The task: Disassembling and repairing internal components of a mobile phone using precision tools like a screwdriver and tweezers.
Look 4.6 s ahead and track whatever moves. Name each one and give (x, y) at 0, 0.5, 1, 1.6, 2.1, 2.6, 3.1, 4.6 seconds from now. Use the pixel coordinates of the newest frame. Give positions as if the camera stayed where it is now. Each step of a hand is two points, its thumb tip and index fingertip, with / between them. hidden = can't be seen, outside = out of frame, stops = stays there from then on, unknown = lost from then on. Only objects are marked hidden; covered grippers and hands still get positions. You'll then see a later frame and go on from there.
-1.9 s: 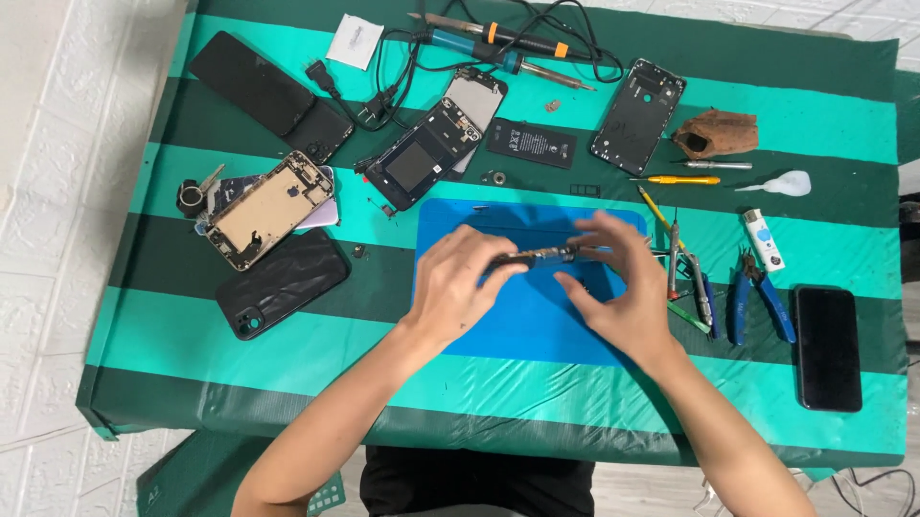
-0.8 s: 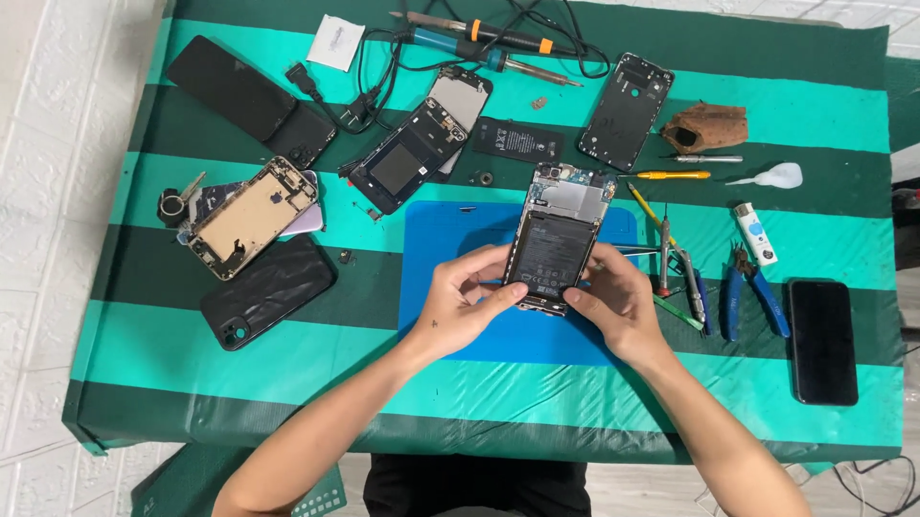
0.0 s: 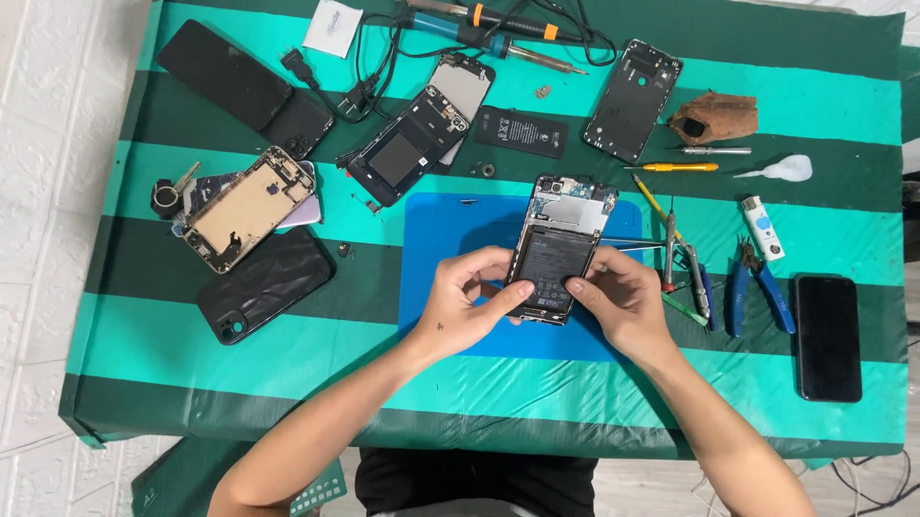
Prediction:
opened phone with exposed battery: (561, 250) (563, 243) (517, 207) (502, 201) (528, 208) (511, 247) (485, 294) (490, 275)
black precision screwdriver: hidden hidden (596, 315) (596, 315) (596, 315) (596, 315) (596, 315) (644, 199)
left hand: (534, 285)/(538, 268) (536, 293)/(539, 259) (510, 259)/(507, 222) (501, 253)/(496, 222) (513, 265)/(514, 228) (477, 271)/(453, 200) (485, 325)/(498, 266) (504, 309)/(505, 247)
right hand: (573, 280)/(568, 270) (576, 271)/(571, 255) (619, 225)/(617, 227) (598, 238)/(601, 247) (560, 283)/(554, 258) (569, 290)/(555, 270) (578, 272)/(564, 255) (627, 207)/(647, 187)

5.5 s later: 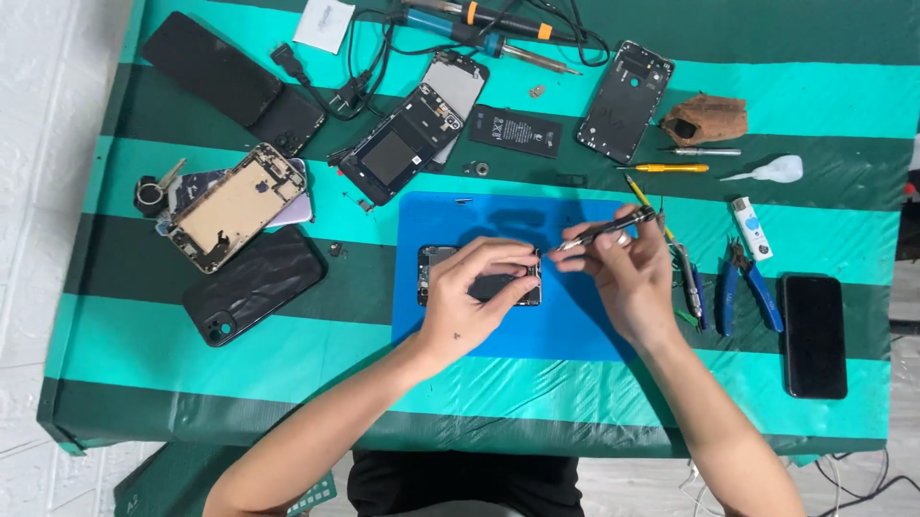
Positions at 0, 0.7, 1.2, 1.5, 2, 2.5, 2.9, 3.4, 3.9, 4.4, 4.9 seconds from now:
black precision screwdriver: (599, 231) (593, 249) (589, 252) (592, 253) (576, 282) (561, 294) (555, 291) (594, 251) (581, 246) stops
left hand: (535, 278)/(536, 252) (524, 273)/(525, 256) (522, 275)/(525, 256) (520, 274)/(523, 251) (506, 272)/(516, 246) (503, 276)/(526, 247) (522, 291)/(533, 248) (529, 319)/(532, 239) (522, 304)/(527, 247) stops
right hand: (602, 236)/(618, 212) (586, 257)/(602, 230) (584, 261)/(600, 235) (583, 261)/(602, 240) (549, 284)/(580, 274) (531, 291)/(556, 282) (531, 297)/(569, 254) (575, 269)/(639, 212) (567, 262)/(620, 214) (561, 263)/(613, 216) (563, 263)/(610, 216)

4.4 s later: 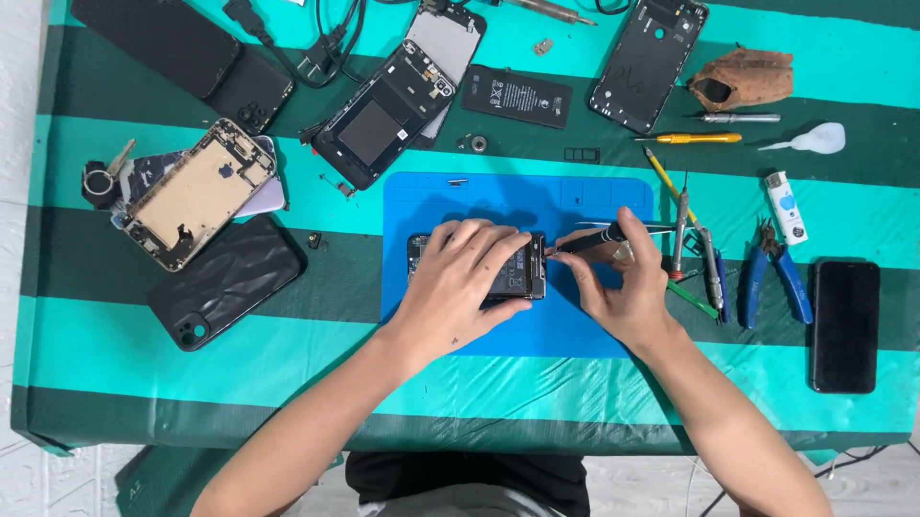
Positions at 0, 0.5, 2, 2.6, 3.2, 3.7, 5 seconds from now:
black precision screwdriver: (586, 241) (584, 241) (669, 220) (677, 230) (581, 253) (570, 261) (561, 268)
left hand: (523, 300)/(529, 239) (521, 302)/(530, 238) (515, 301)/(513, 229) (516, 296)/(517, 245) (508, 297)/(513, 229) (509, 298)/(514, 226) (512, 300)/(512, 235)
right hand: (569, 253)/(630, 203) (571, 253)/(627, 203) (645, 228)/(738, 185) (643, 240)/(737, 197) (574, 267)/(624, 218) (557, 269)/(588, 229) (539, 269)/(569, 247)

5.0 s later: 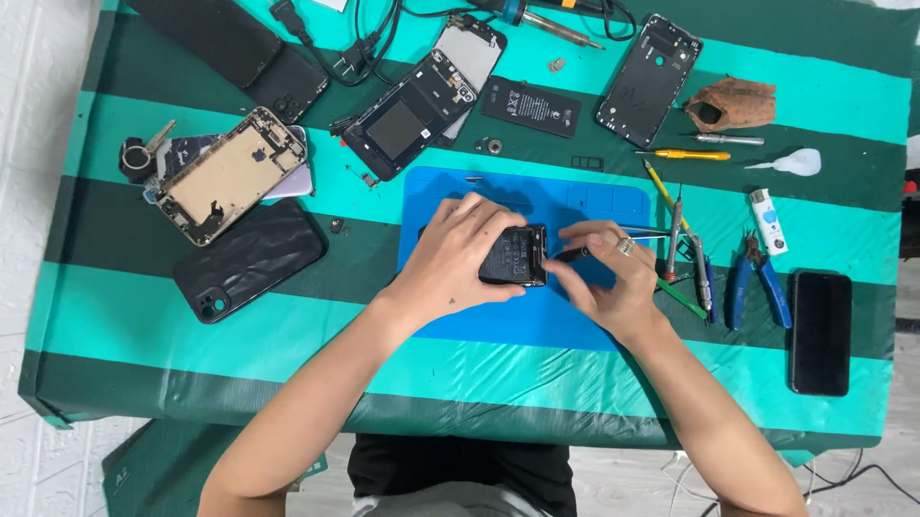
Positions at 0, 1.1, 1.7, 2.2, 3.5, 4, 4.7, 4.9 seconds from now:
black precision screwdriver: (571, 254) (568, 255) (571, 254) (570, 254) (648, 197) (650, 208) (616, 244) (621, 245)
left hand: (520, 288)/(525, 226) (518, 287)/(523, 229) (518, 287)/(523, 229) (518, 289)/(524, 229) (521, 285)/(524, 228) (526, 254)/(532, 232) (541, 258)/(554, 260) (543, 259)/(560, 263)
right hand: (549, 257)/(580, 234) (551, 267)/(579, 236) (558, 261)/(578, 233) (557, 258)/(578, 232) (624, 197)/(670, 171) (624, 206)/(675, 177) (599, 244)/(641, 206) (604, 244)/(646, 208)

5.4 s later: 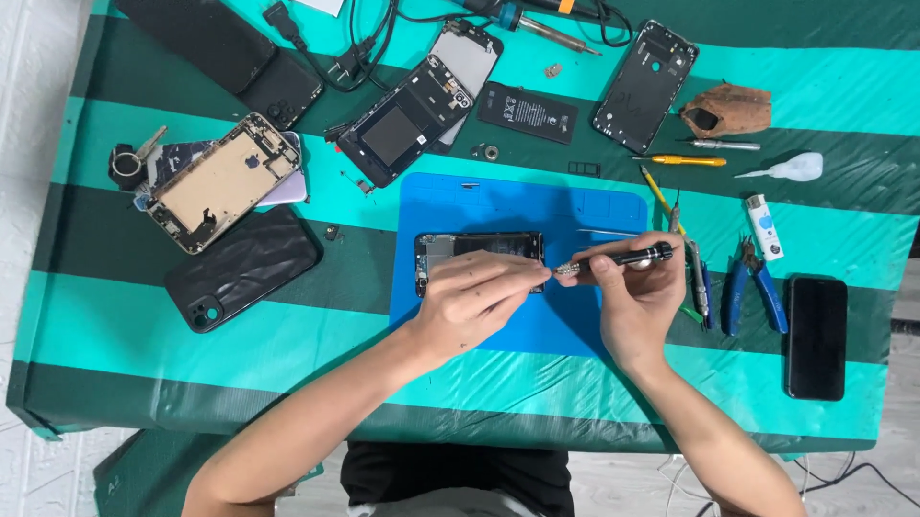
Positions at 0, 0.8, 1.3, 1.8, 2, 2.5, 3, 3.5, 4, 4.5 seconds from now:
black precision screwdriver: (614, 260) (610, 253) (614, 257) (611, 258) (610, 257) (611, 258) (630, 253) (582, 280) (575, 283) (578, 276)
left hand: (530, 269)/(554, 278) (544, 275)/(550, 256) (551, 279)/(554, 267) (551, 278)/(556, 267) (554, 280)/(555, 271) (553, 279)/(554, 272) (542, 279)/(553, 242) (521, 302)/(532, 275) (524, 304)/(526, 280) (523, 303)/(521, 285)
right hand: (594, 255)/(632, 243) (582, 264)/(669, 204) (589, 267)/(663, 215) (592, 264)/(658, 218) (588, 265)/(653, 216) (589, 265)/(657, 219) (599, 258)/(689, 200) (556, 285)/(594, 235) (552, 291)/(578, 247) (552, 283)/(582, 234)

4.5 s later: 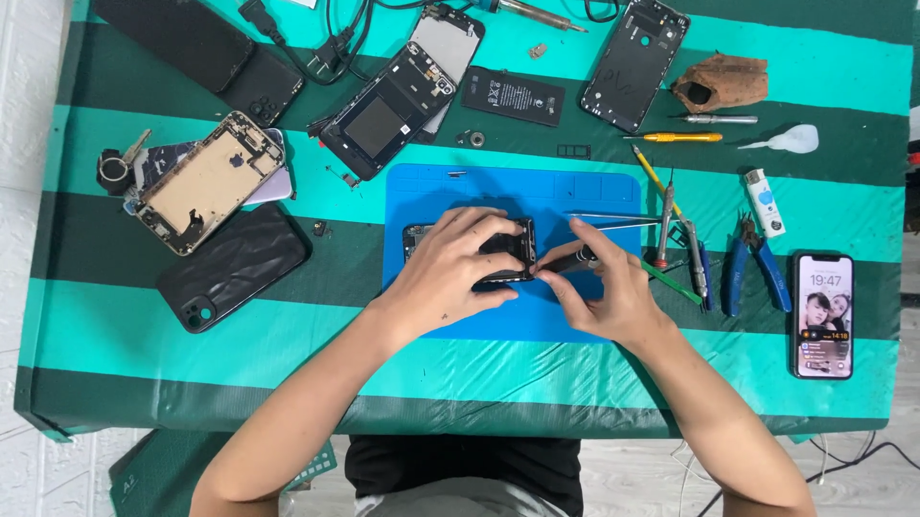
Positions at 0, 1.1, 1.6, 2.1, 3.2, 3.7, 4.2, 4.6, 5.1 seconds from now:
left hand: (513, 291)/(511, 273) (514, 291)/(512, 273) (516, 292)/(512, 273) (516, 283)/(513, 272) (527, 274)/(534, 266) (532, 275)/(527, 268) (523, 280)/(525, 267) (521, 280)/(519, 265) (517, 280)/(518, 265)
right hand: (541, 270)/(568, 218) (544, 271)/(569, 227) (542, 278)/(558, 240) (545, 282)/(550, 246) (550, 288)/(544, 248) (564, 296)/(531, 270) (560, 280)/(541, 254) (543, 281)/(539, 267) (544, 279)/(535, 260)

